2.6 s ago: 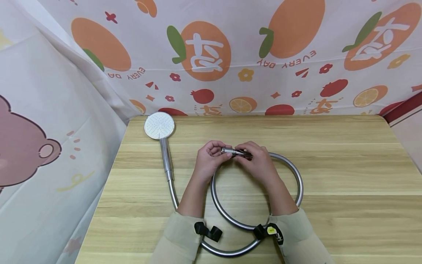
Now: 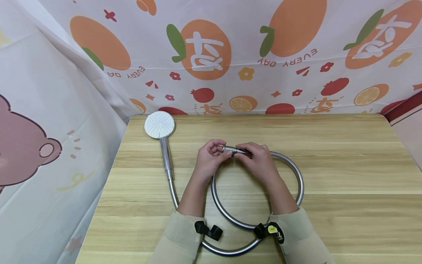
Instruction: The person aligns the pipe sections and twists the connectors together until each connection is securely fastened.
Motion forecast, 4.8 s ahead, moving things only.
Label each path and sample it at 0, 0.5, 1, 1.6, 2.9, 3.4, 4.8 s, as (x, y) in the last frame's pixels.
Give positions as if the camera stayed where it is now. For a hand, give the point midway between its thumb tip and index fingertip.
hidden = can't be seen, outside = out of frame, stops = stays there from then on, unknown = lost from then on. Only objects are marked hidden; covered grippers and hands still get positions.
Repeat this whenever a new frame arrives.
flexible silver shower hose: (230, 219) (230, 219) (231, 218) (231, 219) (232, 219) (232, 218) (239, 213)
small chrome pipe connector: (227, 148) (227, 147) (227, 148) (226, 149) (228, 150) (245, 138) (274, 131)
left hand: (217, 148) (217, 148) (218, 148) (218, 150) (220, 151) (220, 148) (208, 141)
right hand: (225, 152) (225, 152) (224, 152) (224, 152) (225, 151) (245, 142) (279, 144)

